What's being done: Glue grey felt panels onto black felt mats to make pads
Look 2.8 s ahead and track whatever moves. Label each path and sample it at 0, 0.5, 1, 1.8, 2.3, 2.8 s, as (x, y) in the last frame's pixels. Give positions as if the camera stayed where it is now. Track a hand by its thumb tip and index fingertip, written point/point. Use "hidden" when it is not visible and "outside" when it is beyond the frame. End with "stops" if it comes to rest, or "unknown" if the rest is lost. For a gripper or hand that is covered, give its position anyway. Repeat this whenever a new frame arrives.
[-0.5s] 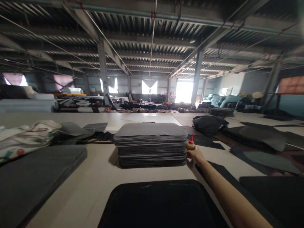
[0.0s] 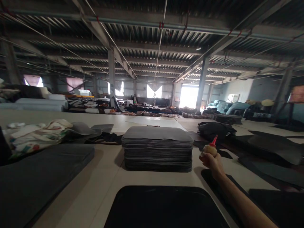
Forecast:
glue bottle with red nozzle: (198, 171) (201, 218) outside outside outside outside

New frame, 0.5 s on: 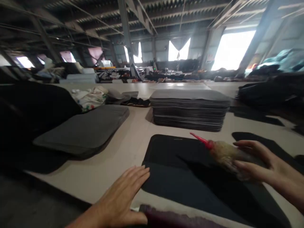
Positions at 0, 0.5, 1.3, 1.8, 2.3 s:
glue bottle with red nozzle: (228, 155) (179, 184) (163, 179) (163, 175) (201, 181)
left hand: (144, 223)/(150, 176) (144, 218)/(143, 184) (145, 218)/(143, 187) (145, 216)/(143, 188) (144, 212)/(143, 188)
right hand: (233, 158)/(232, 146) (185, 179)/(185, 173) (168, 171)/(162, 167) (166, 162)/(160, 162) (200, 164)/(193, 167)

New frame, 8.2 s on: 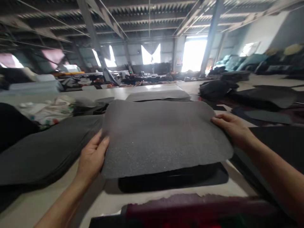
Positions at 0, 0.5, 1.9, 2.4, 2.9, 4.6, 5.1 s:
grey felt panel: (164, 136) (166, 160) (179, 159) (177, 161) (169, 162) (174, 172) (170, 148)
black felt mat: (176, 179) hidden hidden hidden hidden hidden (170, 159)
left hand: (109, 138)/(110, 133) (125, 152)/(124, 154) (125, 156)/(124, 160) (125, 158)/(124, 162) (134, 152)/(134, 146) (132, 199)/(143, 185) (107, 154)/(120, 149)

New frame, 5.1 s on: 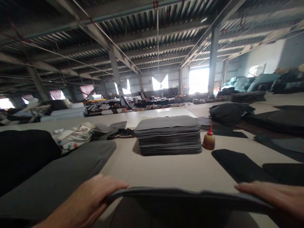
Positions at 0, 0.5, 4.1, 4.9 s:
grey felt panel: (183, 192) (162, 83) (167, 123) (167, 123)
black felt mat: (183, 210) (163, 106) hidden hidden
black felt mat: (286, 173) hidden (200, 204) (189, 201)
left hand: (116, 194)/(129, 188) (126, 95)/(127, 93) (159, 211)/(147, 191) (143, 207)/(133, 187)

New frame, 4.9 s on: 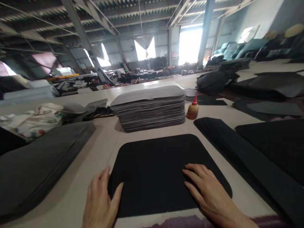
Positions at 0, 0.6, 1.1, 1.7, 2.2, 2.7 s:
glue bottle with red nozzle: (193, 110) (193, 110) (192, 107) (182, 136) (141, 174) (126, 193)
black felt mat: (164, 174) (157, 165) stops
right hand: (187, 181)/(181, 173) (196, 121)/(197, 114) (186, 111)/(191, 109) (182, 144)/(180, 129) (144, 178)/(146, 160) (133, 187)/(132, 177)

